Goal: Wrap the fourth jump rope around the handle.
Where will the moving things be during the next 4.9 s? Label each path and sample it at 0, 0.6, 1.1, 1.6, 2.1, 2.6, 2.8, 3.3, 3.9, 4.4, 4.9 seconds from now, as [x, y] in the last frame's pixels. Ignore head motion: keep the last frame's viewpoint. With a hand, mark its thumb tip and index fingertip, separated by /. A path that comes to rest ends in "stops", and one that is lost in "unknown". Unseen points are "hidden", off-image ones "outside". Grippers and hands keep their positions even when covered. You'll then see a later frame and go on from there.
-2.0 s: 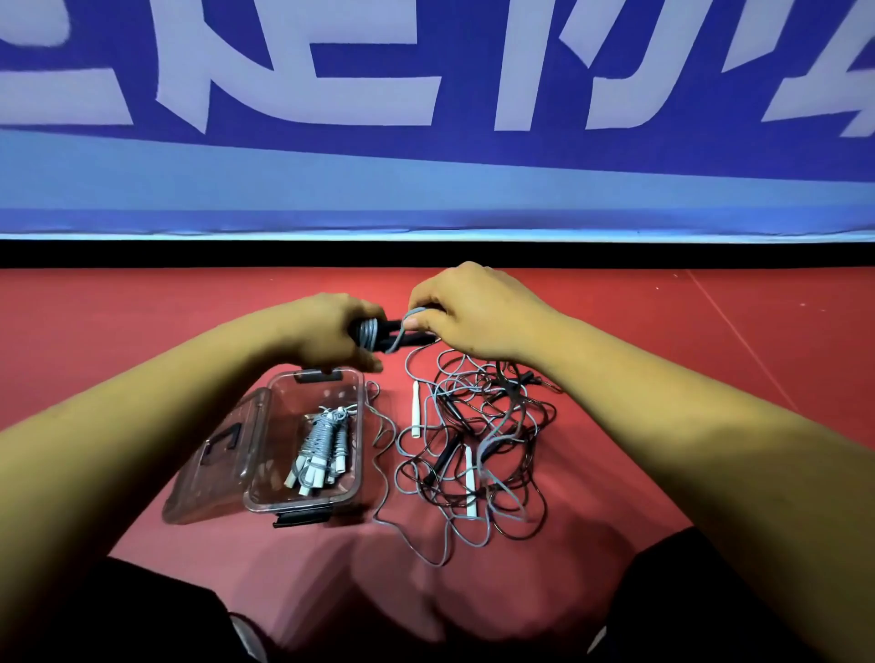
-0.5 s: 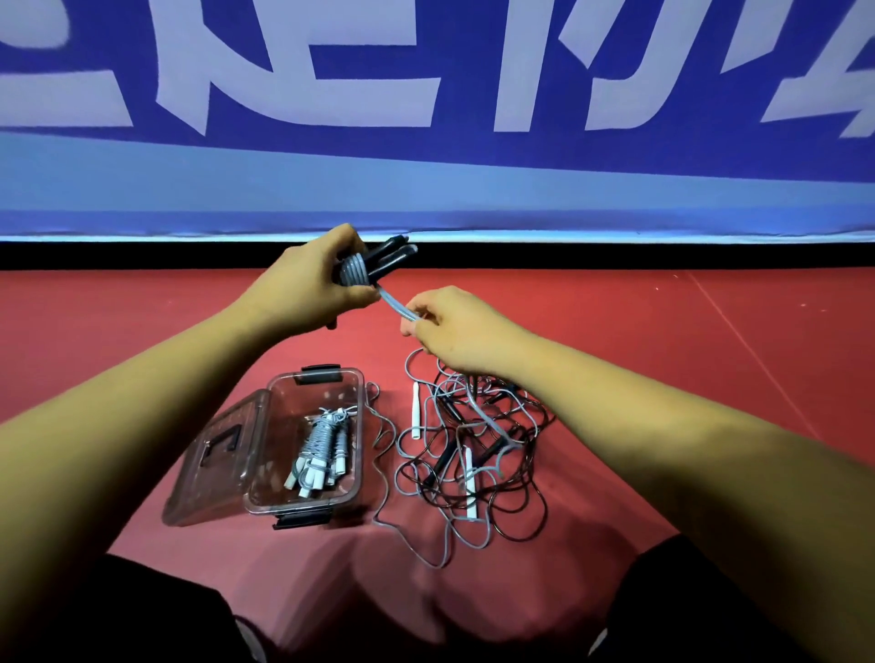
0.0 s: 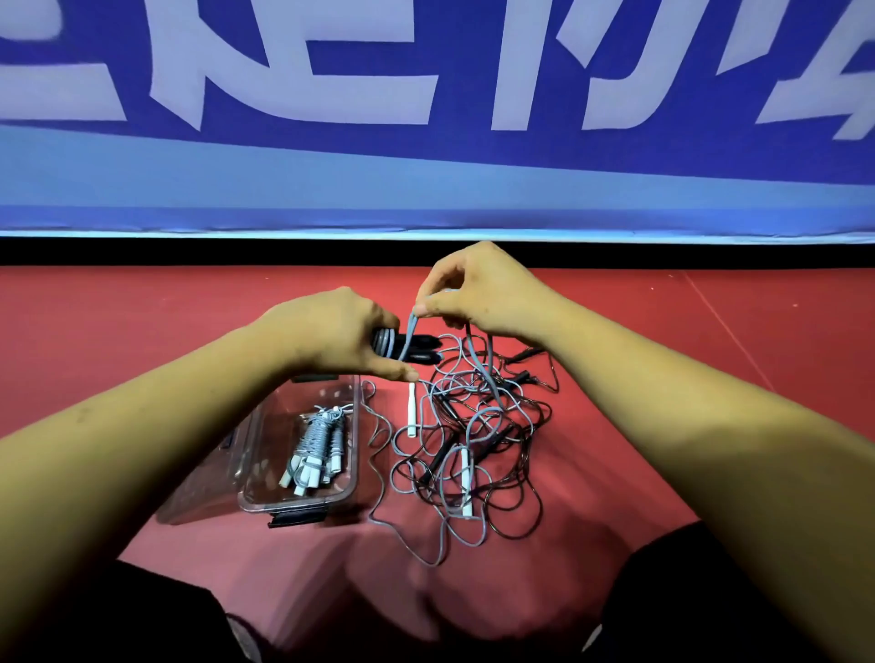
gray jump rope with black handles: [387, 343] [367, 264] [347, 257] [381, 341] [398, 308] [359, 282] [365, 304] [395, 335] [359, 304] [398, 351] [379, 292]
left hand: [412, 375]/[373, 352] [398, 269]/[411, 251] [379, 261]/[372, 258] [379, 365]/[379, 344] [430, 313]/[438, 282] [384, 299]/[371, 282] [369, 326]/[370, 301] [423, 357]/[400, 352] [381, 324]/[376, 301] [423, 375]/[387, 364] [420, 302]/[418, 292]
right hand: [417, 313]/[423, 313] [421, 293]/[399, 282] [395, 344]/[393, 312] [415, 280]/[418, 294] [450, 296]/[446, 306] [408, 331]/[407, 337] [399, 332]/[425, 346] [420, 301]/[419, 307] [397, 344]/[424, 353] [404, 311]/[428, 316] [414, 308]/[431, 337]

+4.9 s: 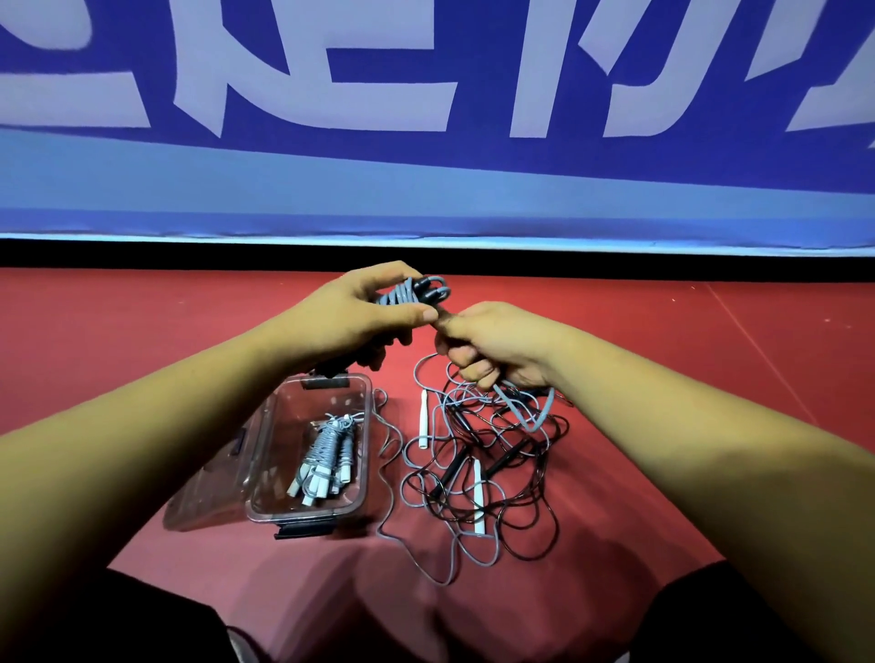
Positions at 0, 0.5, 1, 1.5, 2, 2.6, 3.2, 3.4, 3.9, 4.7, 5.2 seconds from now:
gray jump rope with black handles: [394, 298] [376, 303] [411, 374] [392, 287] [407, 353] [416, 361] [442, 376] [445, 324] [412, 328] [393, 330] [397, 329]
left hand: [437, 310]/[435, 299] [390, 330]/[395, 300] [451, 412]/[387, 395] [437, 315]/[423, 314] [405, 385]/[402, 377] [435, 414]/[408, 364] [476, 405]/[461, 357] [496, 347]/[485, 342] [419, 258]/[440, 282] [405, 261]/[447, 292] [411, 259]/[446, 292]
right hand: [429, 316]/[446, 347] [412, 347]/[439, 365] [415, 345]/[440, 349] [438, 303]/[424, 318] [458, 360]/[468, 374] [446, 349]/[449, 358] [467, 341]/[485, 338] [465, 295]/[487, 311] [459, 293]/[462, 293] [484, 243]/[460, 248] [474, 266]/[474, 230]

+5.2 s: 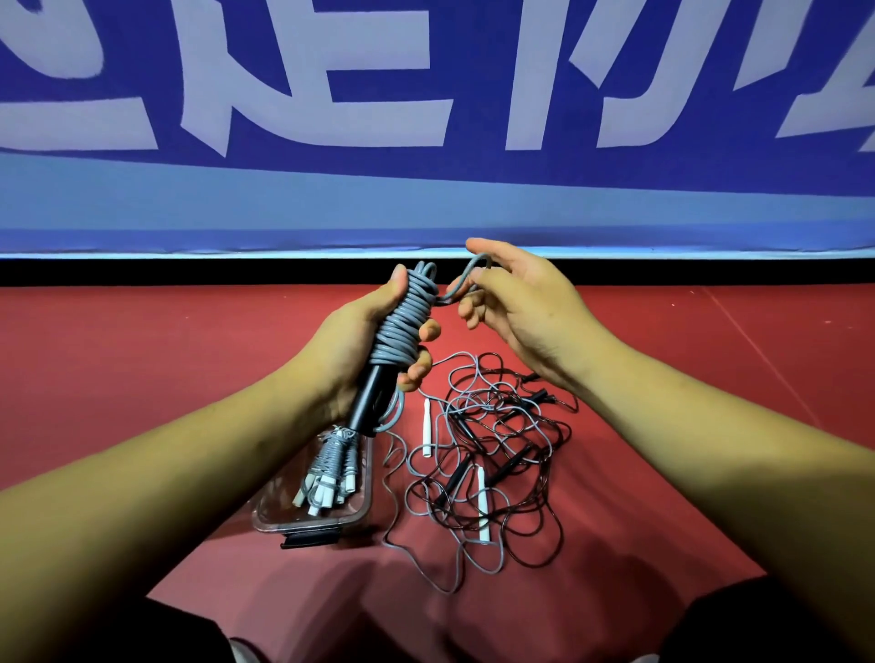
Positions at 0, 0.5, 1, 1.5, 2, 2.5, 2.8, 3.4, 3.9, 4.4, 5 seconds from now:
gray jump rope with black handles: [398, 338] [406, 339] [396, 334] [387, 322] [388, 331] [388, 329] [378, 316] [383, 314] [339, 289] [428, 372] [418, 316]
left hand: [410, 270]/[444, 301] [418, 270]/[445, 293] [403, 265]/[426, 285] [428, 287]/[426, 275] [431, 302]/[434, 279] [426, 300]/[427, 277] [414, 283]/[409, 273] [419, 281]/[413, 276] [377, 263]/[372, 258] [417, 391]/[404, 372] [462, 347]/[437, 301]
right hand: [471, 276]/[470, 242] [474, 265]/[461, 246] [476, 273]/[470, 267] [458, 316]/[462, 291] [441, 277]/[450, 309] [440, 330]/[461, 347] [450, 308]/[467, 328] [458, 313]/[476, 328] [420, 294]/[449, 314] [430, 324]/[445, 337] [439, 272]/[439, 316]

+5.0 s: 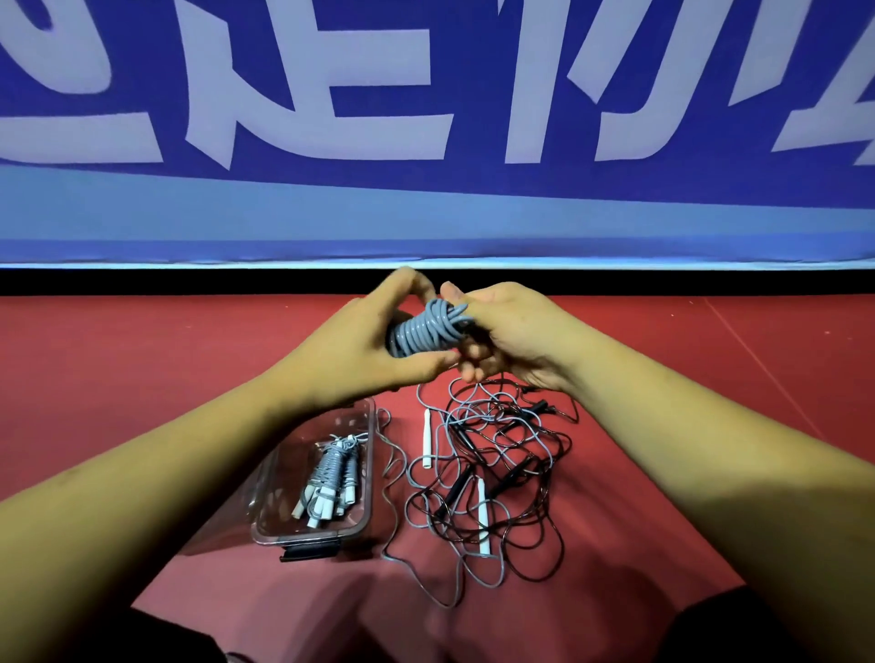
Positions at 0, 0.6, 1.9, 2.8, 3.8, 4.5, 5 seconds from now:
gray jump rope with black handles: [417, 332] [422, 350] [412, 346] [417, 344] [409, 321] [409, 342] [388, 340]
left hand: [461, 364]/[436, 318] [449, 282]/[440, 300] [419, 270]/[436, 286] [430, 279]/[439, 260] [445, 309]/[446, 303] [423, 257]/[455, 273] [425, 292]/[427, 296]
right hand: [439, 288]/[438, 331] [475, 290]/[499, 302] [457, 268]/[446, 267] [451, 269]/[448, 264] [449, 295]/[435, 282] [467, 252]/[461, 257] [462, 247]/[460, 247]

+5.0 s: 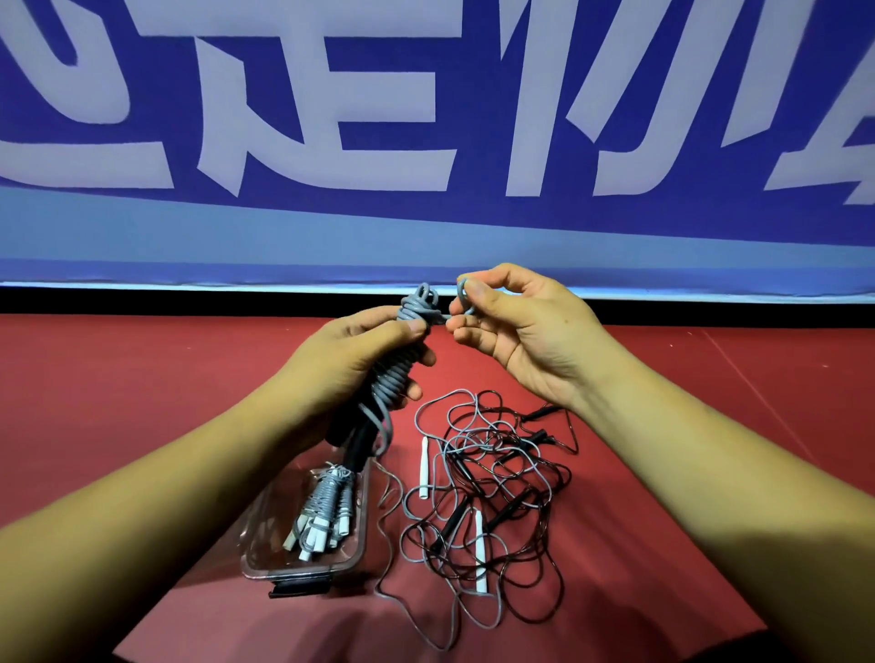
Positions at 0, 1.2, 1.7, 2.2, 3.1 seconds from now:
gray jump rope with black handles: [390, 376] [377, 377] [368, 372] [360, 365] [393, 357]
right hand: [465, 286]/[462, 286] [457, 313]/[453, 305] [446, 323]/[444, 314] [453, 304]/[437, 308] [471, 252]/[474, 257]

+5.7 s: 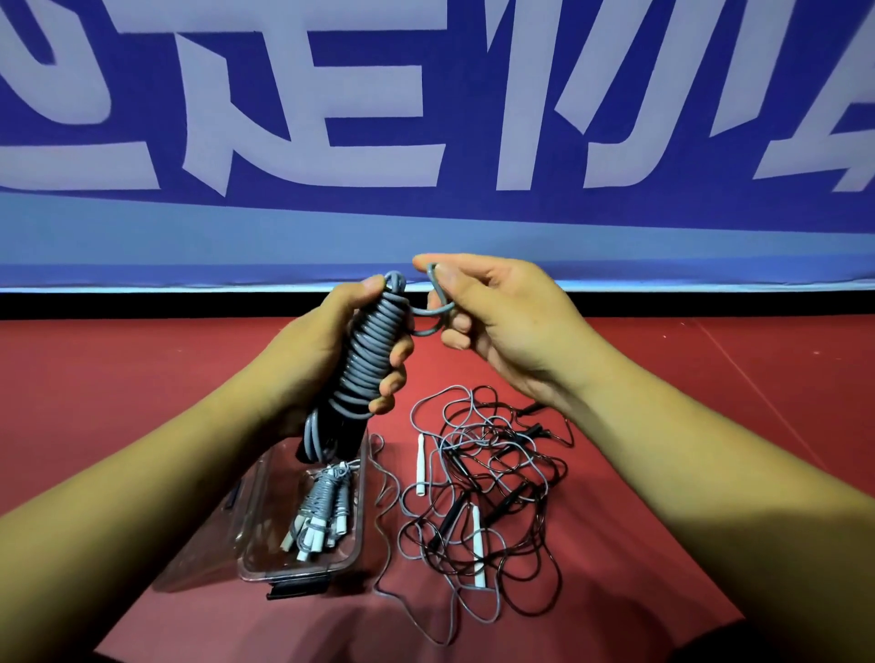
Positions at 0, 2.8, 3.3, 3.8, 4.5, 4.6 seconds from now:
gray jump rope with black handles: [364, 365] [375, 386] [366, 375] [374, 383] [400, 362] [399, 367]
right hand: [435, 275]/[414, 269] [429, 322]/[429, 322] [417, 313]/[410, 290] [411, 306]/[412, 331] [458, 294]/[456, 295] [457, 300]/[454, 300]

